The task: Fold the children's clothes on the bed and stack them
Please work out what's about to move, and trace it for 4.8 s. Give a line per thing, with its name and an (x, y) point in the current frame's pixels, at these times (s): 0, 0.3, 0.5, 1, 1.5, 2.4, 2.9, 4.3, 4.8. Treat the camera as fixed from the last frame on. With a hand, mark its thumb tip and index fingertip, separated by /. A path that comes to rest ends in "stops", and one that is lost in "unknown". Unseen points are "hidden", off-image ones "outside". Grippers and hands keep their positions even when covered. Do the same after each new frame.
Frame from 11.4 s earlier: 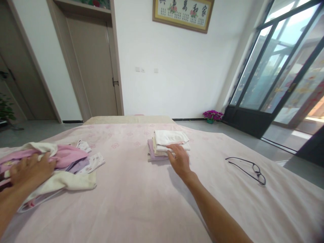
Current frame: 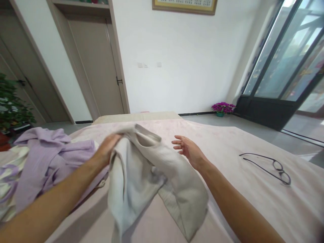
lilac ribbed long-sleeve shirt: (51, 162) (51, 162) (51, 162) (51, 162) (43, 174) (51, 172) (59, 170) (160, 169) (175, 162)
light grey garment: (149, 175) (97, 131) (101, 144) (93, 144) (93, 144) (93, 144) (93, 144) (93, 144) (91, 142)
left hand: (126, 134)/(130, 135) (71, 114)/(74, 106) (71, 149)/(77, 147) (111, 182)/(119, 172) (98, 160)/(104, 157) (74, 158)/(66, 149) (61, 157)/(43, 151) (129, 149)/(133, 148) (120, 152)/(127, 150)
right hand: (180, 139)/(175, 138) (176, 158)/(173, 156) (174, 162)/(171, 161) (175, 163)/(171, 162) (176, 165)/(171, 163) (174, 163)/(170, 162) (174, 163)/(170, 162) (184, 155)/(182, 154) (197, 150)/(195, 151)

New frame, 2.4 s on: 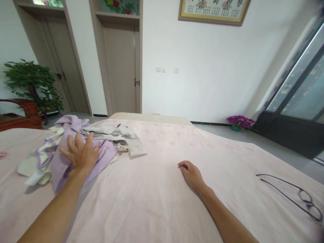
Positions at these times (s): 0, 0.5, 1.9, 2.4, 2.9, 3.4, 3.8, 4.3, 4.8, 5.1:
lilac ribbed long-sleeve shirt: (84, 152) (87, 152) (170, 170) (184, 167) (186, 167) (187, 167) (186, 168) (164, 187) (163, 188) (169, 183)
light grey garment: (117, 136) (117, 136) (117, 136) (113, 133) (107, 133) stops
left hand: (97, 144)/(92, 136) (88, 142)/(75, 134) (141, 146)/(144, 146) (133, 147)/(138, 147) (121, 145)/(125, 142) (128, 156)/(131, 154) (140, 160)/(142, 154) (139, 160)/(142, 155) (140, 158)/(144, 159) (144, 164)/(145, 162)
right hand: (183, 167)/(179, 166) (184, 168)/(179, 166) (195, 161)/(192, 160) (209, 159)/(206, 160) (208, 158)/(205, 159) (212, 158)/(205, 158) (210, 154)/(207, 156) (191, 148)/(185, 150) (173, 174)/(171, 165) (188, 155)/(185, 157)

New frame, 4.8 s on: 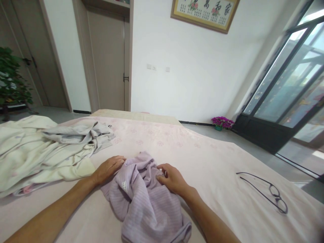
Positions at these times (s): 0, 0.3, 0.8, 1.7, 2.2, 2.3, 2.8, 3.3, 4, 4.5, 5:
lilac ribbed long-sleeve shirt: (147, 196) (154, 190) (153, 189) (148, 180) (152, 166) (150, 167) (143, 169) (160, 181) (149, 214) (150, 218) (154, 204)
left hand: (122, 161)/(128, 163) (126, 168)/(129, 166) (127, 166)/(128, 167) (120, 156)/(118, 160) (115, 152)/(114, 155) (116, 152)/(114, 155) (117, 152)/(115, 155) (147, 185)/(147, 191) (142, 169)/(148, 163) (128, 193)/(125, 194) (129, 181)/(133, 175)
right hand: (159, 178)/(157, 168) (176, 157)/(172, 158) (169, 183)/(168, 180) (162, 235)/(146, 207) (192, 150)/(193, 145) (191, 151)/(192, 146) (170, 178)/(165, 171) (183, 152)/(180, 148) (165, 205)/(151, 189) (181, 207)/(174, 201) (182, 154)/(180, 156)

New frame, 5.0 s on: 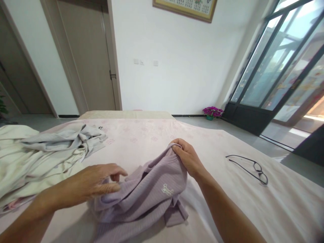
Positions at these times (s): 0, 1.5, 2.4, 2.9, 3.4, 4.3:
lilac ribbed long-sleeve shirt: (149, 196) (137, 194) (132, 168) (145, 169) (154, 170) (153, 177)
left hand: (122, 179)/(127, 172) (143, 178)/(150, 158) (97, 123)/(96, 129) unknown
right hand: (173, 145)/(171, 148) (175, 181)/(166, 177) (184, 138)/(181, 142) unknown

